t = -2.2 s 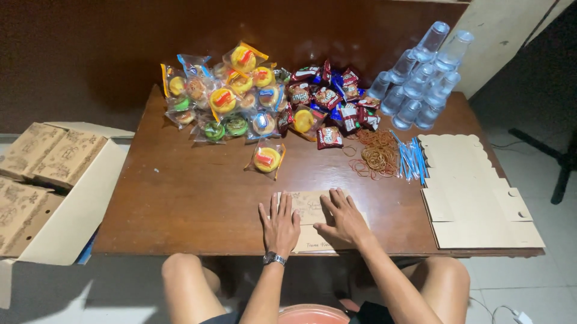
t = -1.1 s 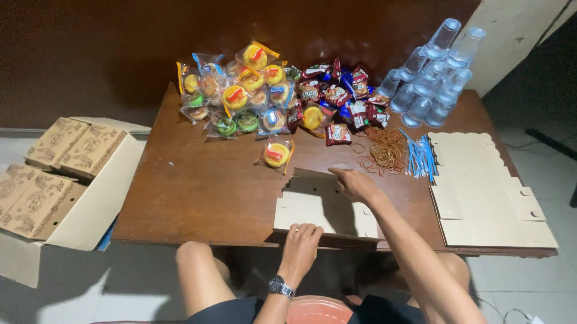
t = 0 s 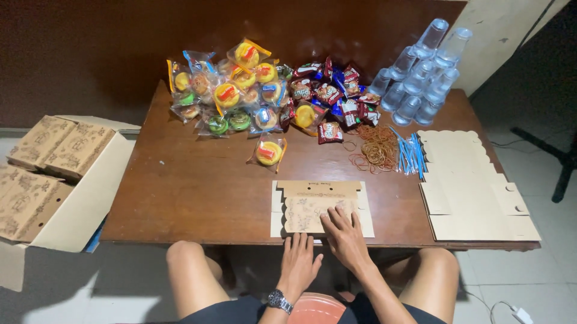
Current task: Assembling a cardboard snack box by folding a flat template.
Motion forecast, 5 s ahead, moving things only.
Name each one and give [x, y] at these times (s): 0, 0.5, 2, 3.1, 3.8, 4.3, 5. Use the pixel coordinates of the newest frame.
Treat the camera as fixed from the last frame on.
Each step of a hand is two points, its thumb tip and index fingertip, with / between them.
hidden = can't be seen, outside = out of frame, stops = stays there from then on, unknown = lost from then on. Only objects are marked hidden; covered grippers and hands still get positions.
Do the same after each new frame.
left hand: [322, 254]/[311, 236] [318, 234]/[314, 231] [318, 205]/[309, 185] [350, 196]/[343, 183] [313, 194]/[308, 180] [297, 197]/[288, 180] [294, 199]/[288, 180]
right hand: [331, 234]/[322, 215] [326, 239]/[321, 217] [305, 193]/[311, 180] [338, 201]/[342, 181] [335, 195]/[344, 180] [335, 195]/[344, 181] [292, 195]/[299, 181]

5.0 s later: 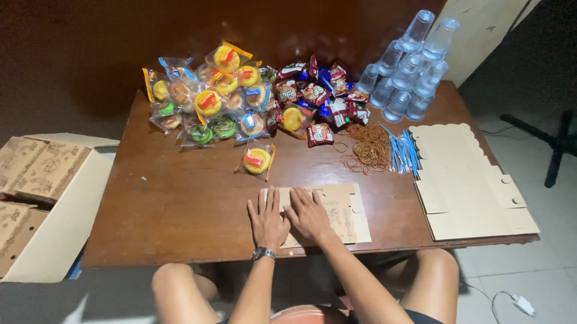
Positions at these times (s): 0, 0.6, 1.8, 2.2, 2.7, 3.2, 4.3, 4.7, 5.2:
brown cardboard snack box template: [317, 215] [314, 217] [314, 217] [310, 212] [309, 198] stops
left hand: [285, 210]/[278, 190] [288, 209]/[278, 189] [278, 253]/[277, 239] [280, 254]/[278, 239] [287, 250]/[279, 239] [341, 253]/[344, 235] [331, 247]/[332, 236] [320, 242]/[321, 222] [335, 243]/[334, 227]
right hand: [282, 207]/[290, 190] [333, 202]/[342, 185] [335, 227]/[339, 209] [333, 185]/[337, 177] [359, 220]/[359, 211] [367, 231]/[372, 220] [344, 230]/[342, 224] [340, 232]/[343, 219] [342, 230]/[341, 217]

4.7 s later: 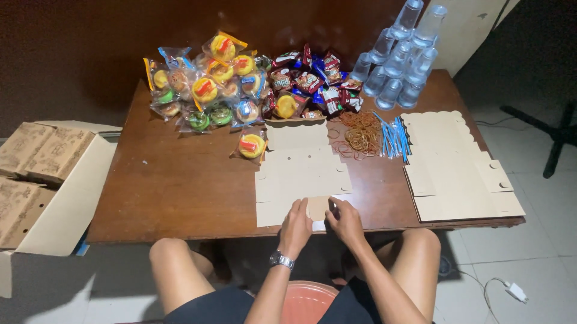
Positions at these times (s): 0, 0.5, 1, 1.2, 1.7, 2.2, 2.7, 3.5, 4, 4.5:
left hand: [306, 219]/[307, 200] [322, 221]/[322, 206] [323, 220]/[320, 206] [323, 219]/[321, 205] [321, 221]/[320, 207] [323, 218]/[321, 206] [322, 217]/[319, 207] [322, 220]/[316, 204] [318, 222]/[309, 188] [316, 222]/[314, 199]
right hand: [328, 212]/[331, 199] [330, 209]/[329, 198] [332, 225]/[331, 213] [331, 228]/[331, 215] [328, 213]/[329, 198] [328, 220]/[330, 215] [345, 195]/[355, 186] [338, 191]/[336, 182] [325, 206]/[321, 194] [325, 200]/[323, 190]

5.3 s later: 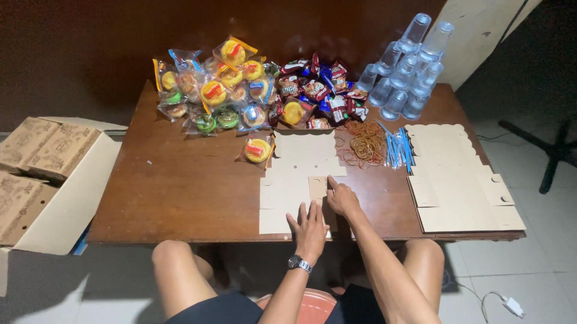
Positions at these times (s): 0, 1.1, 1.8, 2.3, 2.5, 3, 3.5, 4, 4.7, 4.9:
left hand: [328, 226]/[319, 206] [326, 225]/[319, 206] [323, 226]/[319, 206] [326, 227]/[319, 205] [325, 227]/[319, 205] [327, 225]/[319, 206] [316, 231]/[317, 209] [277, 235]/[268, 226] [283, 237]/[267, 222] [287, 238]/[272, 222]
right hand: [329, 190]/[329, 178] [334, 222]/[333, 208] [331, 203]/[330, 191] [330, 187]/[329, 179] [329, 194]/[329, 180] [334, 230]/[333, 220] [320, 219]/[318, 202] [303, 219]/[312, 205] [290, 222]/[311, 206] [290, 222]/[312, 206]

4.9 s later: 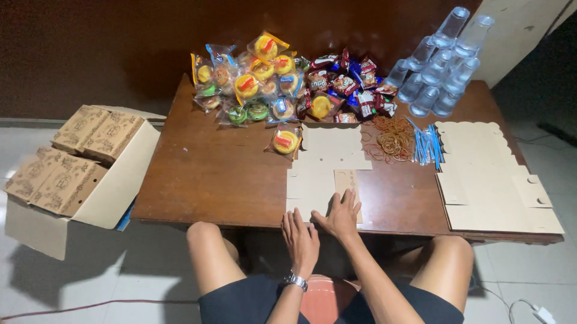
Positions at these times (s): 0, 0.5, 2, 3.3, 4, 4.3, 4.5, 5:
left hand: [310, 226]/[296, 209] [310, 228]/[293, 211] [321, 218]/[317, 201] [320, 217]/[315, 200] [318, 229]/[318, 231] [298, 209]/[283, 196] [301, 209]/[288, 194] [306, 208]/[292, 189]
right hand: [313, 212]/[335, 198] [313, 212]/[336, 197] [324, 210]/[335, 193] [322, 207]/[333, 200] [320, 201]/[336, 197] [320, 203]/[331, 183] [320, 203]/[327, 187] [321, 201]/[324, 185]

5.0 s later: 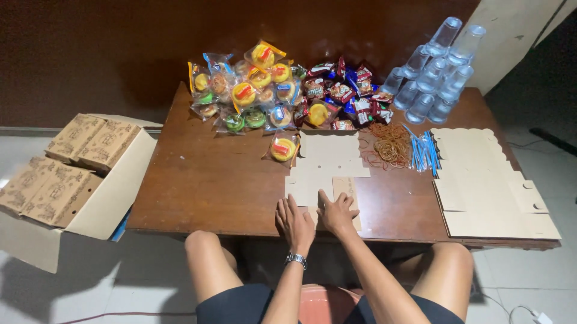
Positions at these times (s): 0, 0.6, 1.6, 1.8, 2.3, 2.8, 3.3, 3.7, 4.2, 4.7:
left hand: [304, 216]/[289, 197] [314, 216]/[311, 188] [318, 206]/[313, 191] [316, 197]/[313, 183] [317, 205]/[313, 186] [315, 226]/[314, 207] [315, 219]/[313, 200] [318, 207]/[312, 184] [315, 198]/[298, 174] [316, 200]/[303, 170]

